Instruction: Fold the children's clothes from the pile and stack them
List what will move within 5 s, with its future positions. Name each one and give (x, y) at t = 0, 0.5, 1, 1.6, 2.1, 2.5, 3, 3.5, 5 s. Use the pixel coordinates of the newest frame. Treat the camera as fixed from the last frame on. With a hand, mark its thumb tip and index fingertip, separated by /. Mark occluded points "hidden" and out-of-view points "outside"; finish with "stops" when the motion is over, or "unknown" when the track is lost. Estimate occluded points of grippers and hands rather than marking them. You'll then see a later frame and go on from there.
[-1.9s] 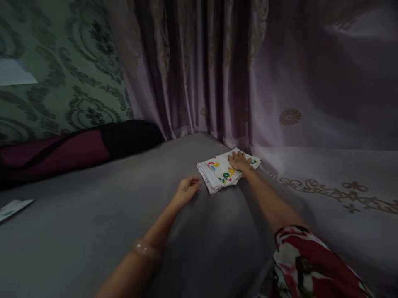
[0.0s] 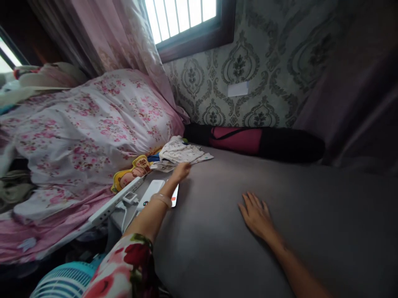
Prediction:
white long-sleeved baby shirt with small prints: (178, 151) (178, 150) (201, 145) (258, 187) (260, 198) (267, 216) (274, 216) (276, 211) (273, 207)
left hand: (190, 168)/(193, 168) (165, 159)/(166, 158) (200, 123)/(201, 123) (270, 143)/(261, 144) (262, 172)/(255, 175) (268, 198)/(262, 195) (275, 196)/(264, 207) (286, 192)/(286, 195) (247, 187)/(242, 187)
right hand: (241, 204)/(242, 195) (241, 204)/(243, 195) (245, 203)/(245, 191) (283, 189)/(277, 181) (311, 195)/(303, 202) (306, 212)/(302, 216) (287, 205)/(287, 209) (294, 199)/(290, 192) (307, 197)/(303, 199)

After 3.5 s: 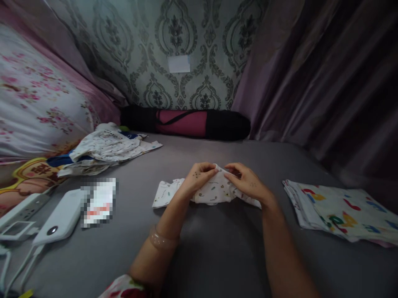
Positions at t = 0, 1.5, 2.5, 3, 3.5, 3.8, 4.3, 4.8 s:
white long-sleeved baby shirt with small prints: (213, 189) (212, 187) (208, 182) (219, 161) (221, 157) (213, 185) (221, 198) (241, 177)
left hand: (220, 170)/(221, 172) (188, 173)/(185, 173) (180, 131)/(177, 130) (191, 122)/(187, 123) (186, 126)/(185, 126) (195, 134)/(190, 136) (199, 141)/(196, 144) (239, 203)/(229, 199)
right hand: (225, 174)/(223, 169) (234, 170)/(233, 172) (258, 140)/(255, 141) (261, 128)/(257, 129) unknown

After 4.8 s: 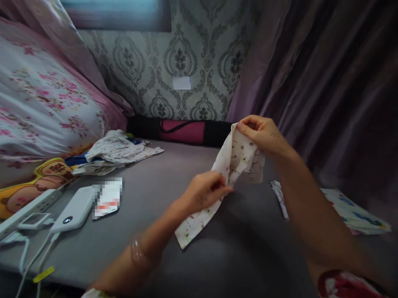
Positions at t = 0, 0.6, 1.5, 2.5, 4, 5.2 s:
white long-sleeved baby shirt with small prints: (230, 167) (240, 165) (206, 159) (204, 184) (201, 184) (200, 177)
left hand: (230, 187)/(222, 186) (219, 178)/(221, 168) (192, 129)/(190, 134) (172, 132)/(175, 130) (192, 157)/(190, 159) (223, 170)/(226, 168)
right hand: (235, 123)/(236, 128) (245, 109)/(248, 115) (245, 134)/(245, 138) (253, 142)/(250, 144) (213, 160)/(214, 162) (250, 182)/(253, 185)

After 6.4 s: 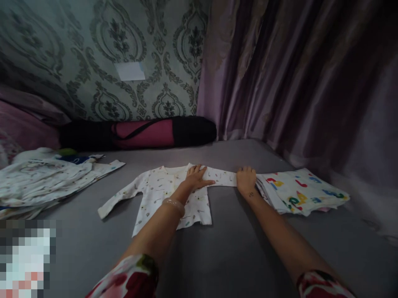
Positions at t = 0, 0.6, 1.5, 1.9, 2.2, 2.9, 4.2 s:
white long-sleeved baby shirt with small prints: (171, 190) (173, 194) (173, 194) (173, 192) (173, 193) (176, 192) (181, 191)
left hand: (214, 182)/(206, 168) (213, 182)/(206, 168) (105, 193)/(103, 197) (117, 199)/(107, 207) (114, 198)/(104, 204) (97, 184)/(102, 179) (120, 187)/(116, 181)
right hand: (240, 172)/(238, 172) (216, 178)/(217, 171) (207, 170)/(206, 167) (150, 176)/(146, 172) (145, 177)/(146, 171) (140, 179)/(147, 170) (141, 180)/(146, 171)

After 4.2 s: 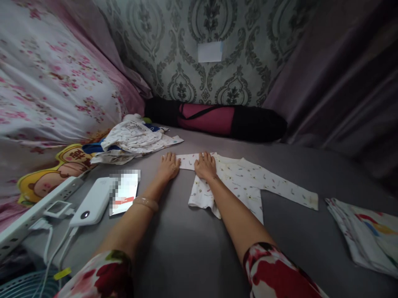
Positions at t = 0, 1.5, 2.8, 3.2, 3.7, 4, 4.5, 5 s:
left hand: (180, 160)/(177, 154) (196, 195)/(190, 193) (184, 200)/(184, 197) (208, 215)/(216, 209) (219, 195)/(219, 199) (225, 213)/(226, 214) (202, 199)/(203, 186) (208, 196)/(205, 182)
right hand: (197, 161)/(200, 153) (265, 226)/(260, 221) (279, 237)/(260, 229) (236, 226)/(231, 222) (245, 193)/(242, 197) (236, 201)/(232, 203) (222, 211)/(221, 193) (224, 173)/(223, 166)

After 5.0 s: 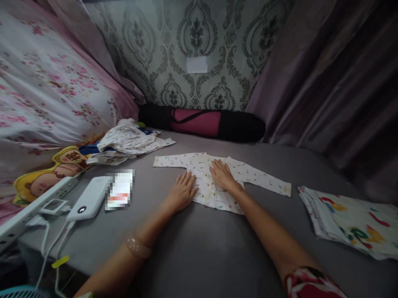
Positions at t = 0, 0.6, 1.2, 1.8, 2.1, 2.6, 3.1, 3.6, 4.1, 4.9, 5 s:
left hand: (197, 189)/(195, 178) (179, 181)/(176, 185) (181, 185)/(176, 191) (180, 186)/(174, 190) (196, 182)/(195, 183) (246, 198)/(243, 193) (248, 201)/(245, 188) (245, 193)/(246, 186) (248, 195)/(247, 185) (249, 196)/(248, 185) (251, 198)/(248, 186)
right hand: (211, 169)/(211, 163) (194, 162)/(196, 155) (185, 160)/(190, 155) (198, 155)/(197, 151) (249, 163)/(244, 163) (242, 163)/(243, 163) (241, 164)/(241, 163) (249, 169)/(246, 164) (261, 184)/(254, 184) (234, 160)/(232, 159) (226, 162)/(228, 159)

